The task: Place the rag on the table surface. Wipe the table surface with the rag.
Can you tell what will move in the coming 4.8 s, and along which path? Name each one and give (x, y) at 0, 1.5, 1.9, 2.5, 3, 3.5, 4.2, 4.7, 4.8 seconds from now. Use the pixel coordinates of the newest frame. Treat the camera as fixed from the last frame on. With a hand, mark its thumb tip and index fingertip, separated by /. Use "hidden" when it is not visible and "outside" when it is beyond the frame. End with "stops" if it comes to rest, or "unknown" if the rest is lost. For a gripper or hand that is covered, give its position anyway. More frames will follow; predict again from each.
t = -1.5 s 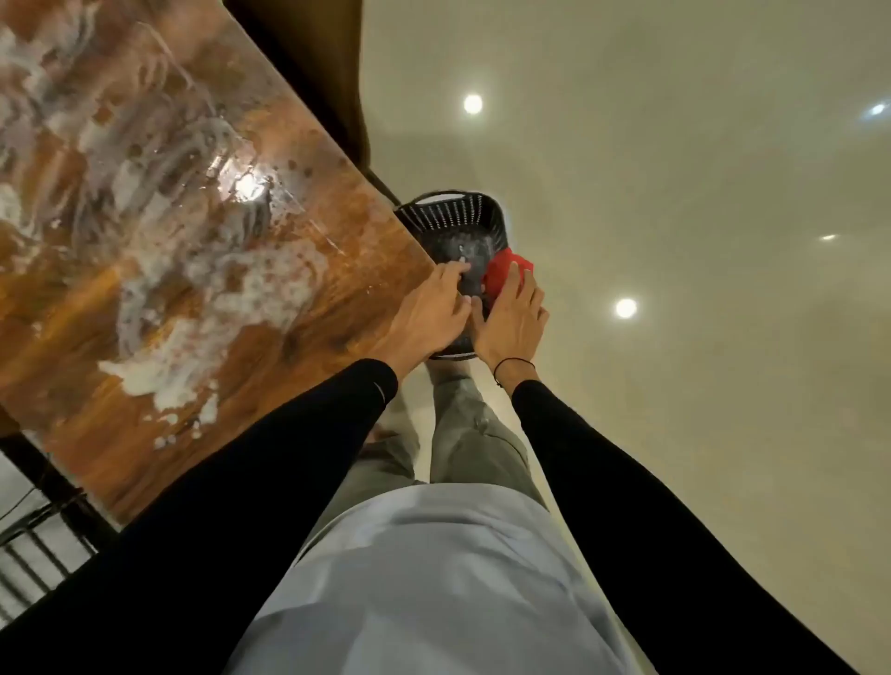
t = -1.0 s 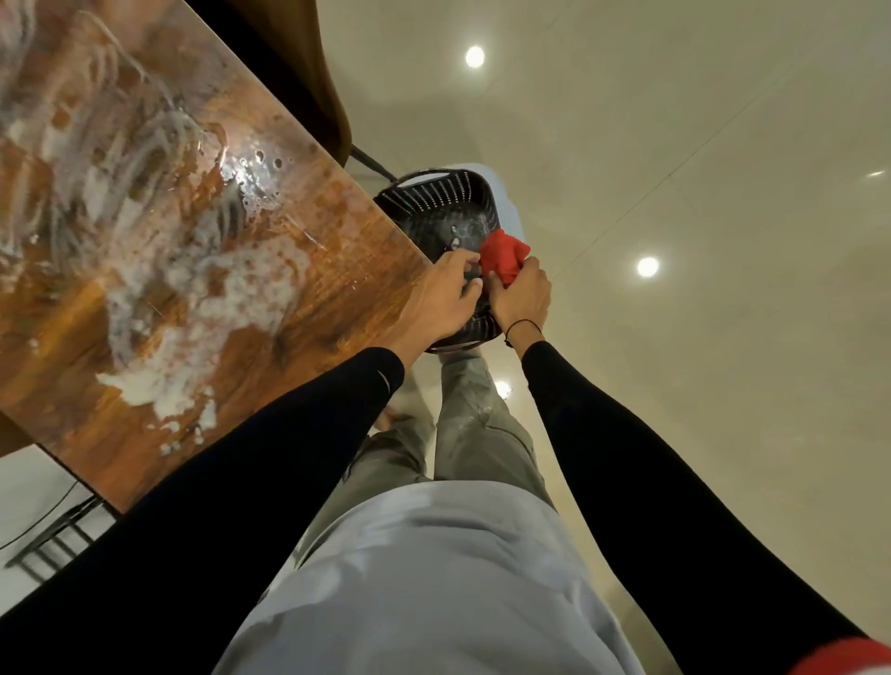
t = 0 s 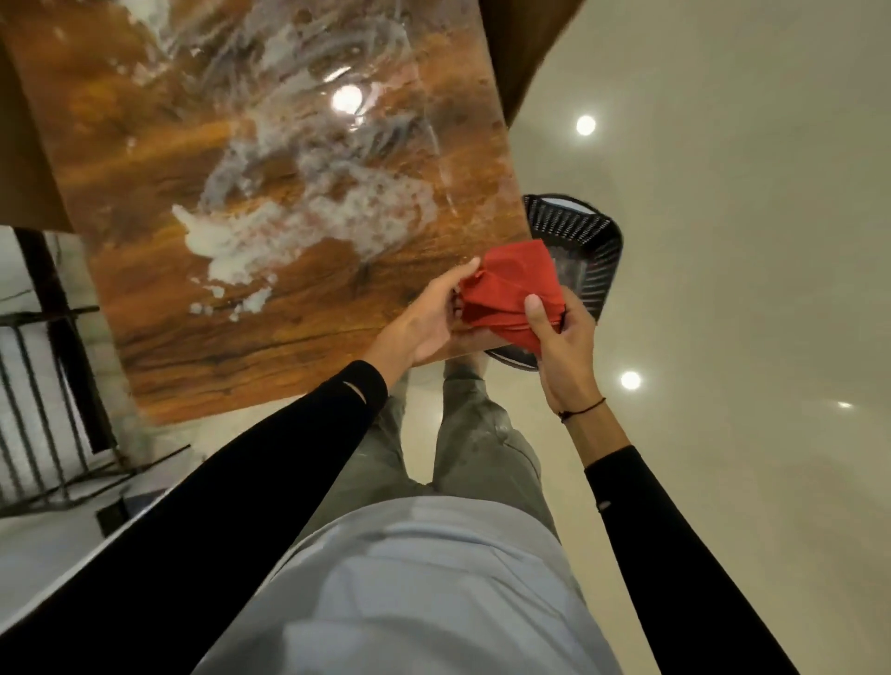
red cloth rag: (512, 294) (179, 381) (175, 405) (143, 348) (170, 319) (230, 364) (269, 343) (289, 305) (280, 333)
left hand: (481, 261)/(492, 280) (93, 462)/(154, 416) (93, 472)/(148, 430) (87, 408)/(131, 383) (97, 398)/(107, 393) (136, 368)/(123, 375) (148, 366)/(130, 383) stops
right hand: (527, 300)/(527, 298) (155, 413)/(113, 397) (170, 444)/(113, 437) (108, 356)/(87, 315) (143, 334)/(103, 309) (219, 403)/(177, 377) (261, 378)/(223, 349) (265, 300)/(283, 258) (256, 333)/(263, 290)

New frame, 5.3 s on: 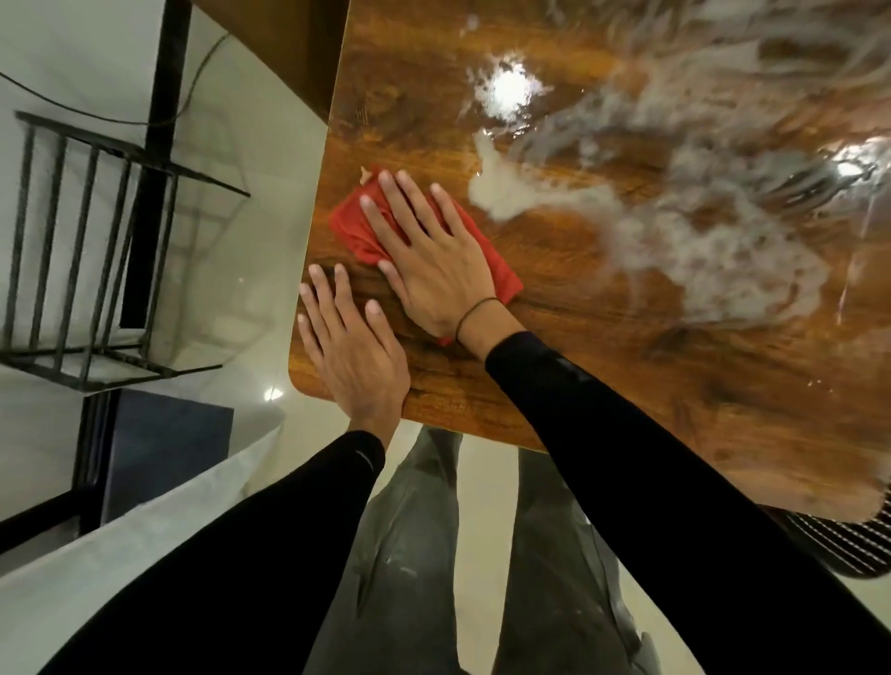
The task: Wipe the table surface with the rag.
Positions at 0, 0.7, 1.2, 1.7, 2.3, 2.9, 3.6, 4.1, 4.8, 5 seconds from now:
red cloth rag: (423, 255) (581, 332) (588, 208) (645, 205) (633, 209) (642, 316) (611, 356) (678, 362) (738, 421) (780, 374)
left hand: (362, 303)/(328, 273) (463, 273)/(441, 210) (469, 279)/(442, 208) (468, 285)/(439, 210) (467, 283)/(434, 209) (469, 283)/(434, 208) (467, 284)/(439, 209) (471, 284)/(444, 212) (610, 346)/(609, 287) (611, 349)/(612, 287)
right hand: (379, 252)/(373, 186) (544, 315)/(579, 256) (550, 182)/(573, 115) (610, 175)/(632, 112) (584, 188)/(589, 124) (602, 298)/(627, 239) (586, 329)/(640, 289) (668, 334)/(726, 301) (719, 391)/(776, 350) (778, 344)/(844, 306)

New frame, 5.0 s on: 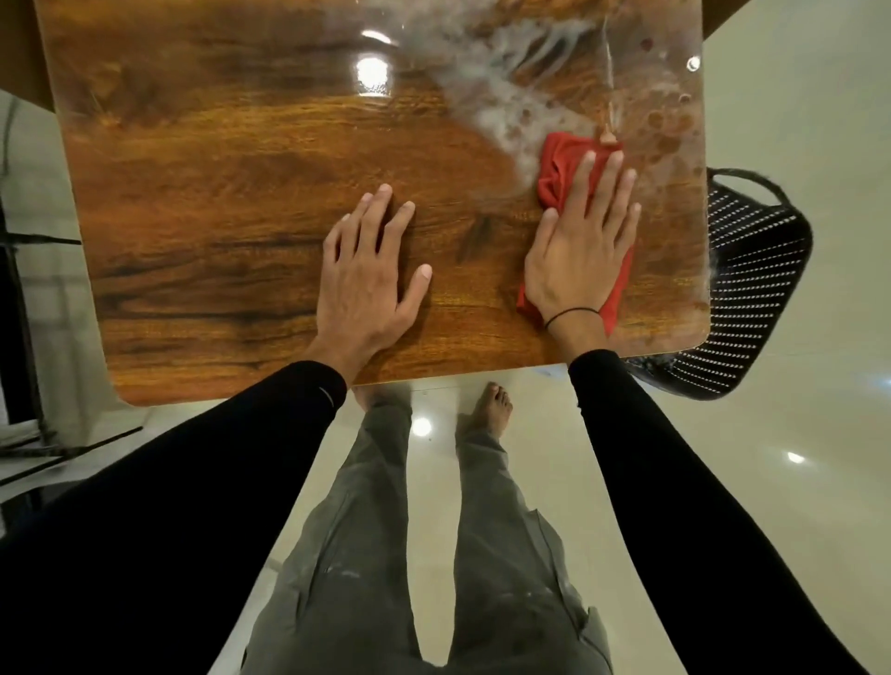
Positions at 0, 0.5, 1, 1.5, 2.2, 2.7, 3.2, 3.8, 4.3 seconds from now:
red cloth rag: (576, 232) (599, 248) (568, 294) (537, 187) (580, 145) (568, 227) (663, 262) (676, 203) (672, 233)
left hand: (425, 261)/(402, 200) (422, 261)/(398, 198) (422, 264)/(388, 195) (427, 259)/(385, 191) (426, 266)/(390, 196) (520, 246)/(482, 194) (528, 248)/(498, 191) stops
right hand: (561, 203)/(603, 149) (569, 225)/(588, 163) (536, 281)/(556, 223) (505, 176)/(505, 112) (554, 129)/(567, 63) (531, 226)/(528, 163) (628, 250)/(658, 192) (650, 186)/(679, 130) (641, 227)/(657, 166)

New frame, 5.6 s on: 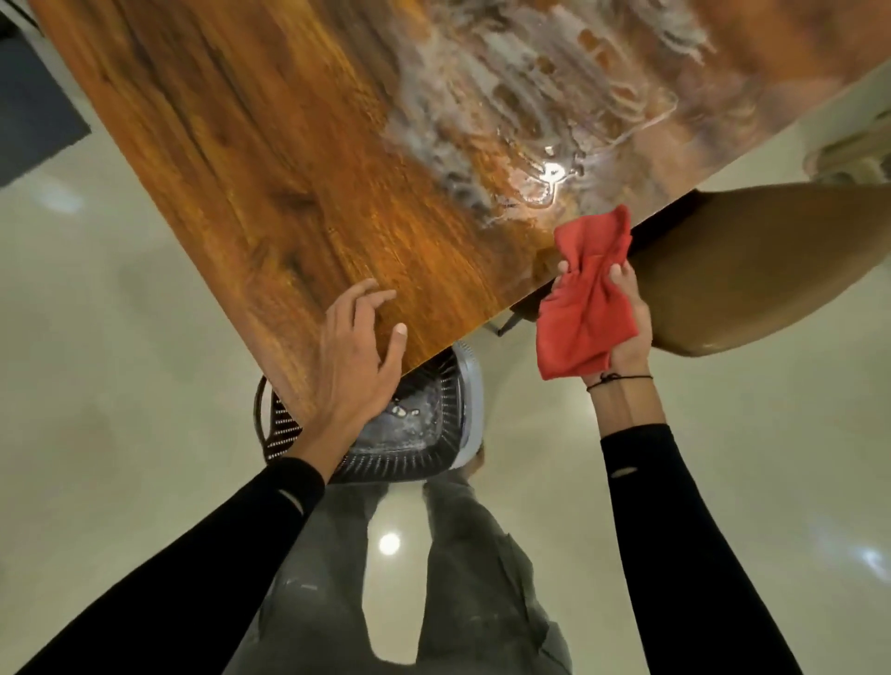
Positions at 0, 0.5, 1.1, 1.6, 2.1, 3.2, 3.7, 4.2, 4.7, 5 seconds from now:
red cloth rag: hidden (533, 266) (549, 199) (491, 248) (453, 93) (454, 114) outside (395, 55) outside outside
left hand: (401, 324)/(392, 294) (378, 310)/(362, 280) (417, 259)/(401, 245) (356, 244)/(341, 233) (369, 213)/(336, 206) (334, 108)/(296, 92) (340, 109)/(290, 101) (355, 108)/(307, 87) (364, 113)/(315, 87) (363, 111)/(313, 88)

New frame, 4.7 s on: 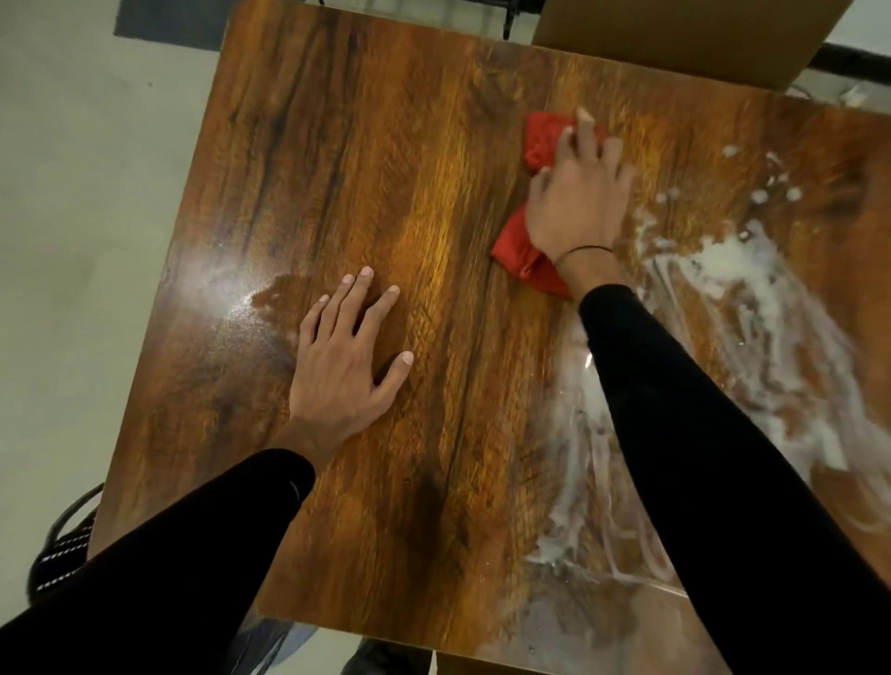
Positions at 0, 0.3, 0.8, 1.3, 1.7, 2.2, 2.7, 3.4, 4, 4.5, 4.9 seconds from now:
red cloth rag: (554, 206) (602, 286) (504, 376) (489, 375) (586, 354) (554, 452) (521, 446) (543, 409) (522, 405) (565, 470) (484, 529)
left hand: (406, 343)/(386, 282) (405, 341)/(383, 281) (400, 339)/(385, 283) (403, 339)/(385, 284) (403, 338)/(385, 286) (407, 345)/(384, 284) (406, 347)/(383, 283) (409, 350)/(383, 283) (409, 352)/(382, 283) (410, 354)/(384, 287) (417, 377)/(395, 319)
right hand: (548, 174)/(578, 134) (617, 260)/(664, 218) (499, 352)/(506, 286) (473, 351)/(476, 284) (586, 321)/(608, 263) (548, 423)/(555, 355) (522, 422)/(570, 372) (538, 390)/(569, 323) (514, 381)/(525, 315) (556, 445)/(559, 376) (464, 508)/(455, 445)

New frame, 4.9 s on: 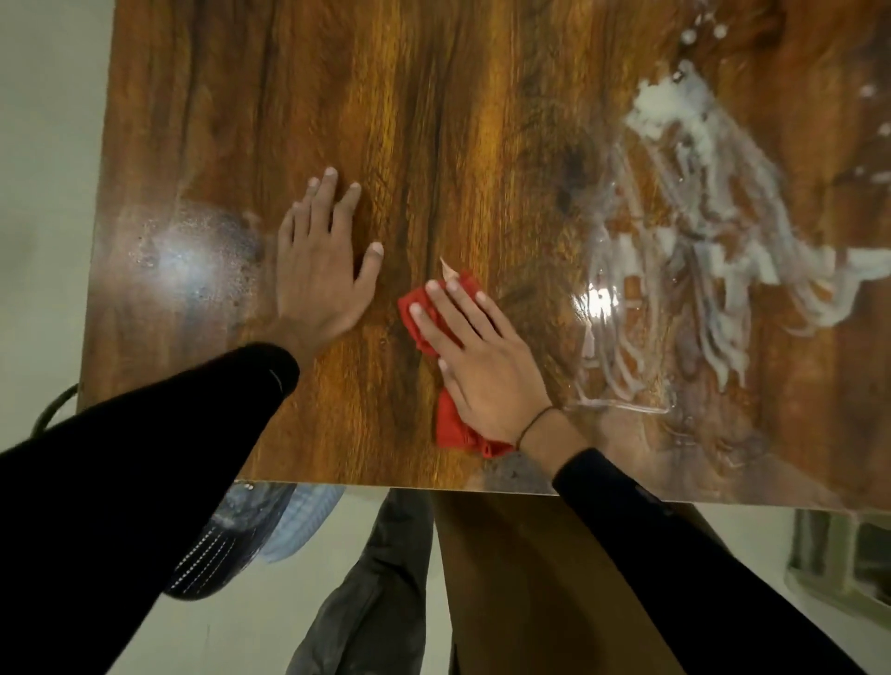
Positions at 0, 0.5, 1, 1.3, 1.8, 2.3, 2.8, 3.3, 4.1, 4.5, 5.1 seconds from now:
red cloth rag: (458, 366) (520, 349) (571, 415) (515, 406) (716, 430) (608, 380) (740, 369) (606, 315) (576, 281) (650, 197) (574, 161)
left hand: (378, 233)/(349, 179) (420, 315)/(428, 266) (422, 318)/(429, 267) (430, 321)/(436, 266) (480, 327)/(466, 279) (558, 332)/(547, 281) (569, 341)/(528, 277) (560, 362)/(525, 279) (550, 351)/(506, 276) (543, 332)/(479, 275) (545, 329)/(483, 272)
right hand: (438, 353)/(421, 290) (508, 324)/(525, 263) (559, 399)/(588, 335) (497, 382)/(511, 319) (723, 415)/(780, 378) (595, 360)/(604, 301) (744, 352)/(790, 304) (589, 305)/(564, 252) (551, 259)/(533, 205) (651, 165)/(664, 112) (558, 131)/(535, 79)

